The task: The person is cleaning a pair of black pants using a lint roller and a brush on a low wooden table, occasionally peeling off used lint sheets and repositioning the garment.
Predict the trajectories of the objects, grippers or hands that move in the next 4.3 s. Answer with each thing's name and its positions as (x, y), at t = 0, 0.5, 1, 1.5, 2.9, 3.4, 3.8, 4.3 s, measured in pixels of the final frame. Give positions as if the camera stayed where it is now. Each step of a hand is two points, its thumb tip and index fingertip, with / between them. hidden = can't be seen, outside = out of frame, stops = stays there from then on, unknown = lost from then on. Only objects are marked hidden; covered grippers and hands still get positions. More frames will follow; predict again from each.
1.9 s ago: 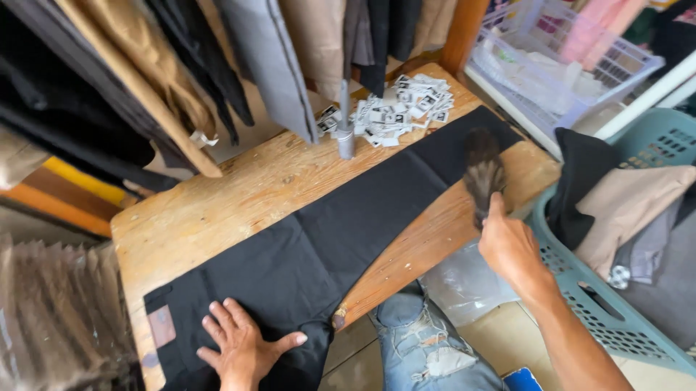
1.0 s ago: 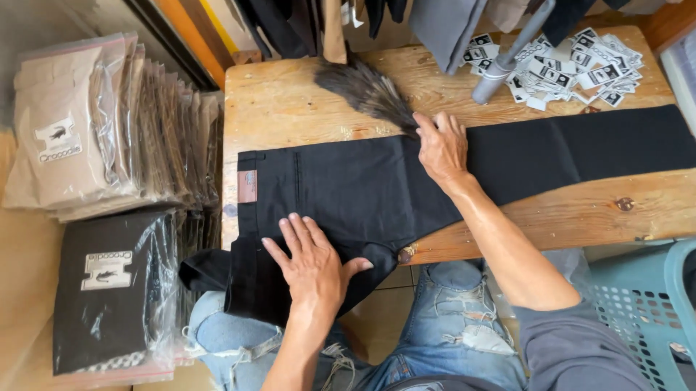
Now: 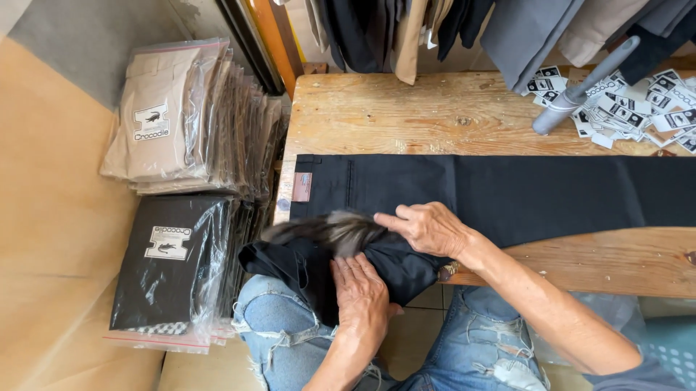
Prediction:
black pants: (462, 198) (470, 216) (453, 215) (455, 209) (468, 211) (460, 213) (459, 207) (465, 203)
brown feather duster: (332, 231) (461, 169) (517, 234) outside (420, 119) stops
left hand: (401, 311)/(355, 256) (399, 312)/(356, 253) (395, 310)/(363, 247) (388, 311)/(362, 246) (328, 276)/(315, 239) (292, 237)/(296, 225) (269, 160)/(286, 177) (300, 200)/(294, 187)
right hand: (398, 223)/(379, 215) (492, 227)/(487, 205) (567, 304)/(568, 277) (662, 333)/(677, 316) (402, 289)/(390, 276) (421, 273)/(402, 266) (428, 230)/(427, 244) (421, 233)/(422, 212)

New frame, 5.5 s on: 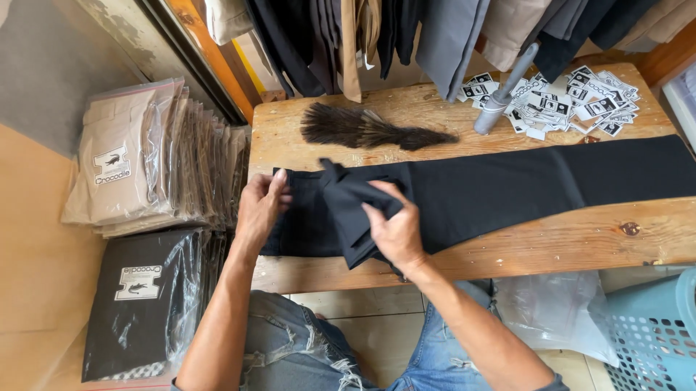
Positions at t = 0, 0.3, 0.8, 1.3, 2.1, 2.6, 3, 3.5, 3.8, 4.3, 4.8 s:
black pants: (430, 204) (438, 206) (410, 209) (411, 207) (404, 224) (404, 221) (407, 220) (406, 220) (406, 224) (401, 221) (400, 219)
left hand: (282, 172)/(280, 184) (295, 221)/(258, 212) (263, 228)/(245, 218) (290, 187)/(293, 177) (273, 193)/(274, 187) (272, 191)/(272, 185) (273, 193)/(274, 186) (274, 197)/(274, 185) (275, 194)/(277, 187) (269, 195)/(271, 187) (265, 195)/(269, 185)
right hand: (365, 208)/(365, 186) (493, 167)/(509, 159) (531, 189)/(556, 182) (523, 179)/(531, 173) (531, 196)/(548, 187) (508, 204)/(533, 197) (656, 174)/(666, 171) (528, 185)/(519, 177) (526, 190)/(529, 187) (518, 175)/(525, 172) (503, 174)/(513, 167)

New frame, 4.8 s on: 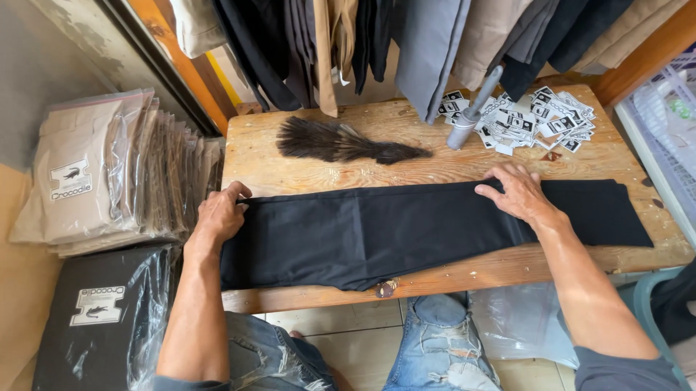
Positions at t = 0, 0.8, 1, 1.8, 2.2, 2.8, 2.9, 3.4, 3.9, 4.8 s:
left hand: (244, 208)/(248, 198) (357, 232)/(344, 199) (349, 233)/(334, 204) (283, 199)/(255, 185) (233, 197)/(215, 188) (218, 204)/(217, 195) (216, 204)/(216, 196) (211, 207)/(211, 200) (213, 198)/(198, 185) (355, 258)/(342, 198)
right hand: (478, 189)/(486, 182) (371, 239)/(370, 210) (356, 241)/(361, 212) (336, 231)/(342, 199) (334, 231)/(342, 202) (357, 185)/(354, 187) (363, 184)/(360, 188) (372, 191)/(375, 190) (371, 185)/(371, 183) (512, 187)/(532, 164)

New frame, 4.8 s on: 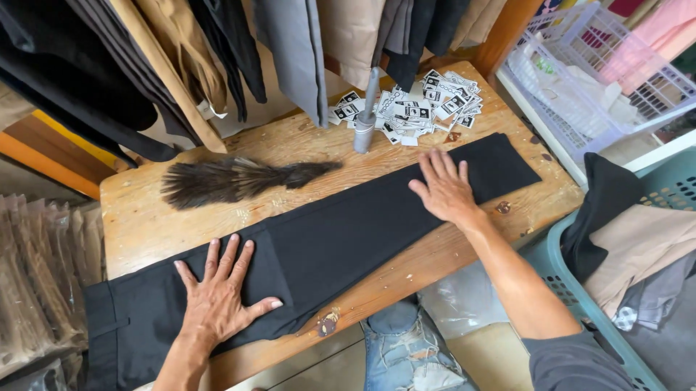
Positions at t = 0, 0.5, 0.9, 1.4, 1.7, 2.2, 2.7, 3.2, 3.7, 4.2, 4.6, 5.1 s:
black pants: (310, 258) (303, 254) (305, 259) (308, 254) (309, 255) (315, 250) (295, 277) (281, 224) (312, 259) (312, 258) (314, 255) (310, 263)
left hand: (281, 303)/(248, 243) (289, 285)/(255, 238) (291, 286)/(256, 238) (291, 284)/(254, 239) (289, 285)/(251, 242) (274, 265)/(256, 231) (171, 304)/(155, 281) (123, 312)/(116, 314) (261, 310)/(245, 291) (295, 307)/(271, 264) (296, 305)/(271, 261) (301, 310)/(268, 261)
right hand: (413, 180)/(424, 152) (470, 162)/(466, 147) (491, 155)/(486, 155) (469, 148)/(467, 120) (380, 251)/(364, 215) (440, 171)/(436, 148) (423, 191)/(412, 181) (495, 157)/(494, 157) (434, 211)/(432, 196) (487, 173)/(497, 157) (527, 175)/(525, 161) (375, 205)/(381, 172)

